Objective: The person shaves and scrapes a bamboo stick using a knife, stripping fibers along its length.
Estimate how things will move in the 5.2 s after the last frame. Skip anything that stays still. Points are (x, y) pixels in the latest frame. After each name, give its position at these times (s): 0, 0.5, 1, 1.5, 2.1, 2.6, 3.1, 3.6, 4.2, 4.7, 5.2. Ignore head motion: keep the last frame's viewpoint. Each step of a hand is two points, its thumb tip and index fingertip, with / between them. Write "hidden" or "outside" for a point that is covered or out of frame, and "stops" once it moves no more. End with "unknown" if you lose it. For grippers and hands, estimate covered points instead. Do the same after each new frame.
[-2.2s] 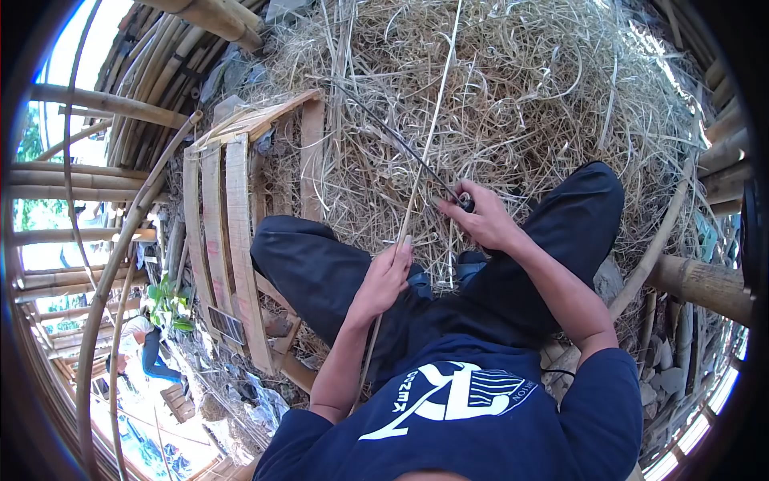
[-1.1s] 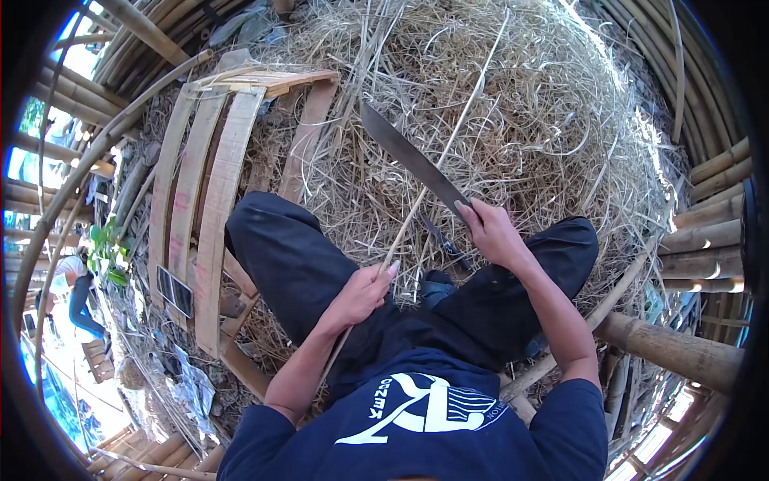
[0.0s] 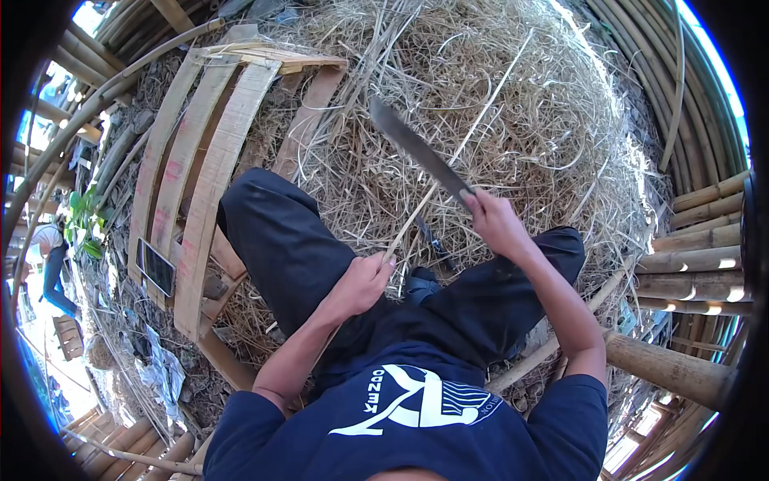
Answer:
long knife with black handle: (427, 156) (432, 140) (411, 159) (387, 195) (459, 146) (407, 176) (390, 200) (403, 181) (415, 184) (404, 203) (399, 198)
left hand: (394, 259)/(382, 271) (393, 257)/(385, 268) (392, 258)/(386, 267) (393, 258)/(385, 267) (396, 266)/(384, 269) (393, 261)/(384, 266) (391, 260)/(383, 263) (390, 257)/(382, 264) (398, 246)/(400, 247) (402, 245)/(399, 252) (404, 233)/(412, 240)
right hand: (469, 194)/(475, 201) (468, 188)/(476, 196) (453, 205)/(453, 211) (439, 229)/(446, 234) (485, 188)/(487, 202) (452, 217)/(453, 221) (438, 236)/(445, 242) (439, 226)/(443, 237) (442, 255)/(453, 239) (435, 269)/(448, 254) (449, 263)/(463, 258)

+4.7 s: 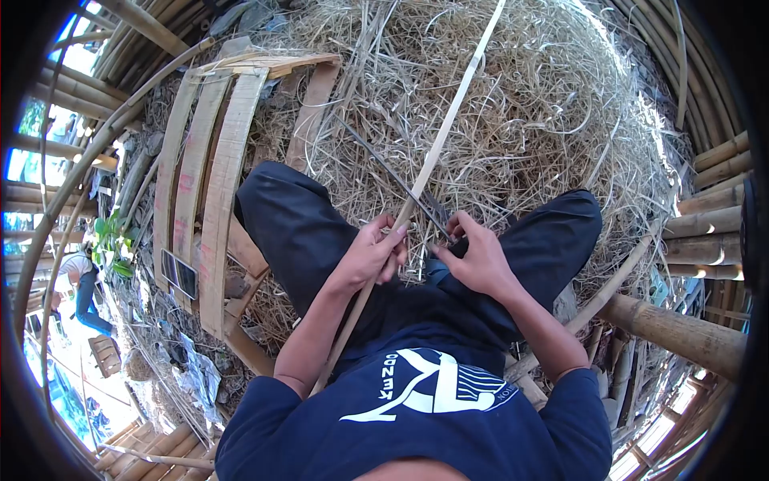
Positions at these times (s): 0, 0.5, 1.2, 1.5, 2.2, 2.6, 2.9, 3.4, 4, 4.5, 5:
long knife with black handle: (400, 183) (397, 179) (398, 161) (388, 181) (424, 101) (413, 132) (396, 155) (392, 168) (389, 147) (382, 183) (402, 166)
thin bamboo stick: (416, 192) (417, 188) (416, 180) (415, 179) (408, 174) (410, 171) (409, 170) (418, 165) (411, 167) (419, 177) (416, 183)
left hand: (403, 224)/(403, 232) (403, 213)/(414, 219) (410, 206)/(416, 205) (408, 203)/(415, 201) (391, 231)/(398, 221) (396, 223)/(401, 212) (403, 201)/(407, 206) (416, 189)/(425, 185) (407, 207)/(414, 192) (408, 220)/(410, 200) (397, 227)/(394, 201)
right hand: (439, 246)/(451, 229) (455, 238)/(470, 233) (449, 215)/(463, 218) (456, 229)/(463, 224) (481, 160)/(485, 160) (474, 187)/(479, 183) (467, 202)/(472, 197) (469, 210)/(476, 202) (467, 189)/(471, 190) (463, 207)/(469, 201) (475, 188)/(483, 185)

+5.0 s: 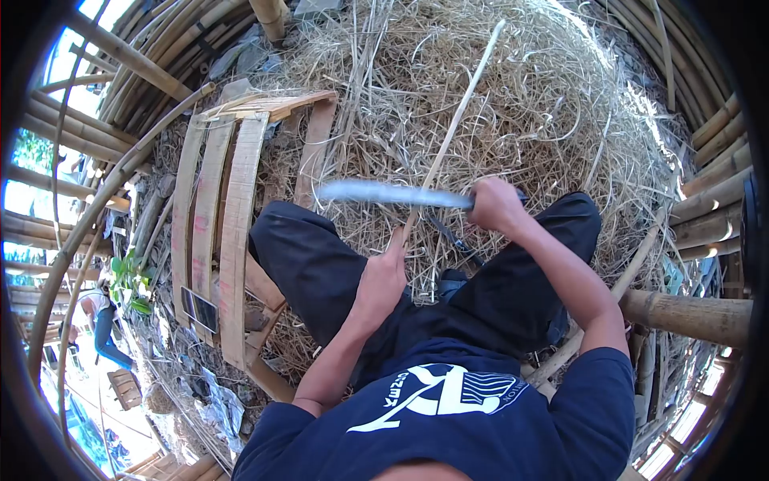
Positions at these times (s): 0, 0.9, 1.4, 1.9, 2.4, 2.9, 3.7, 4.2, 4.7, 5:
long knife with black handle: (402, 195) (438, 137) (419, 157) (420, 153) (455, 110) (434, 132) (430, 142) (465, 111) (436, 124) (444, 113)
thin bamboo stick: (416, 209) (412, 211) (414, 205) (411, 212) (410, 222) (409, 223) (404, 236) (399, 251) (385, 250) (383, 254)
left hand: (402, 252)/(397, 229) (396, 265)/(390, 244) (398, 265)/(392, 243) (393, 277)/(387, 253) (388, 287)/(382, 261) (392, 288)/(384, 265) (379, 313)/(373, 286) (367, 334)/(364, 308) (355, 345)/(351, 319) (352, 350)/(347, 324)
right hand: (473, 208)/(481, 204) (490, 182)/(495, 181) (484, 185)/(491, 184) (484, 174)/(490, 173) (498, 161)/(503, 161) (491, 173)/(494, 171) (492, 167)/(495, 164) (498, 158)/(502, 157) (488, 159)/(492, 157) (492, 152)/(496, 153)

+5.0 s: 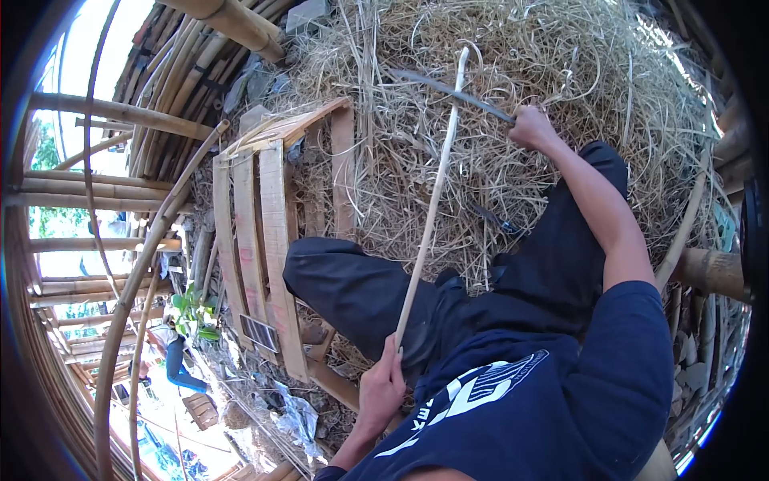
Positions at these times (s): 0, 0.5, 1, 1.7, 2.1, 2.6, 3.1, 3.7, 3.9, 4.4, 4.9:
long knife with black handle: (458, 94) (472, 100) (441, 114) (484, 75) (506, 68) (511, 62) (443, 73) (439, 156) (443, 152) (451, 149) (440, 156)
thin bamboo stick: (419, 259) (417, 279) (412, 262) (447, 232) (469, 216) (487, 200) (469, 182) (454, 196) (450, 196) (448, 208) (437, 218)
left hand: (399, 357)/(392, 334) (387, 378)/(382, 355) (389, 367)/(383, 345) (430, 342)/(431, 321) (429, 334)/(433, 314) (446, 286)/(438, 262) (478, 174)/(483, 181) (461, 177)/(466, 186) (455, 183)/(465, 180) (451, 199)/(455, 176) (440, 219)/(441, 194)
right hand: (517, 125)/(522, 125) (527, 123)/(531, 120) (501, 144)/(505, 141) (474, 126)/(478, 140) (488, 118)/(493, 131) (498, 132)/(507, 151) (494, 151)/(510, 161) (512, 175)/(515, 168) (513, 155)/(517, 149) (524, 161)/(520, 149) (519, 160)/(518, 153)

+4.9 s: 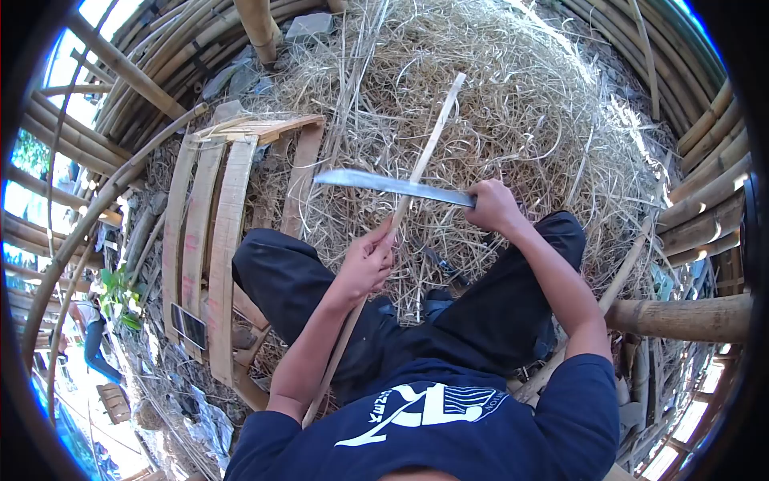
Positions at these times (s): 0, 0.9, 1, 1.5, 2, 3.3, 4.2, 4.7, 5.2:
long knife with black handle: (400, 186) (523, 106) (506, 102) (385, 175) (481, 143) (463, 151) (460, 112) (372, 160) (357, 201)
thin bamboo stick: (389, 238) (375, 204) (369, 204) (389, 221) (372, 230) (342, 235) (417, 209) (376, 218) (371, 232)
left hand: (393, 239)/(397, 218) (369, 237)/(367, 205) (368, 232)/(365, 202) (386, 233)/(385, 207) (367, 249)/(365, 224) (342, 243)/(341, 216) (388, 259)/(397, 256) (379, 231)/(376, 216) (378, 235)/(373, 220)
right hand: (471, 202)/(470, 196) (509, 148)/(510, 160) (498, 153)/(500, 163) (460, 188)/(459, 185) (476, 167)/(481, 172) (463, 171)/(468, 174) (434, 161)/(440, 180) (425, 215)/(429, 214) (426, 222)/(429, 218)

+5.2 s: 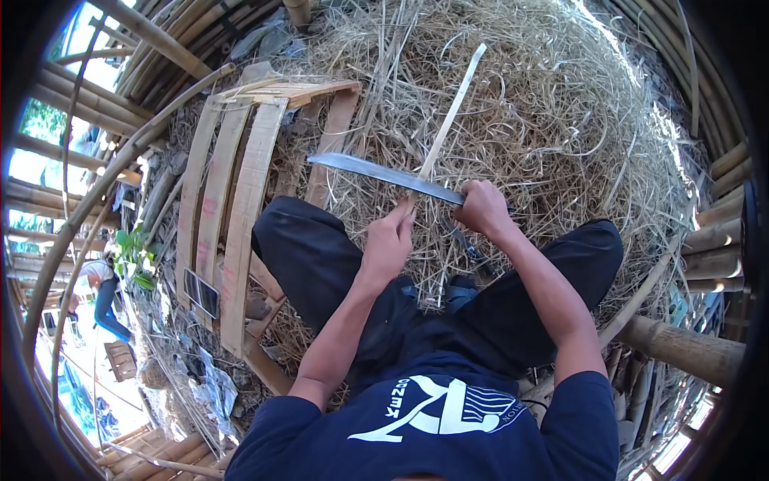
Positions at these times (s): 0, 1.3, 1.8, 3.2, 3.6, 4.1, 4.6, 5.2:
long knife with black handle: (392, 176) (410, 178) (491, 111) (466, 152) (472, 140) (497, 125) (488, 122) (505, 113)
thin bamboo stick: (405, 212) (423, 213) (425, 223) (436, 211) (437, 209) (434, 225) (439, 210) (433, 219)
left hand: (412, 216)/(407, 199) (425, 222)/(422, 200) (428, 230)/(424, 212) (440, 241)/(436, 207) (435, 241)/(433, 207) (427, 248)/(433, 218) (431, 244)/(434, 211) (435, 246)/(430, 213)
right hand: (462, 206)/(466, 202) (478, 210)/(484, 207) (517, 170)/(524, 173) (530, 171)/(529, 168) (531, 166)/(534, 163) (548, 164)/(551, 162) (537, 170)/(543, 169) (550, 158)/(555, 159)

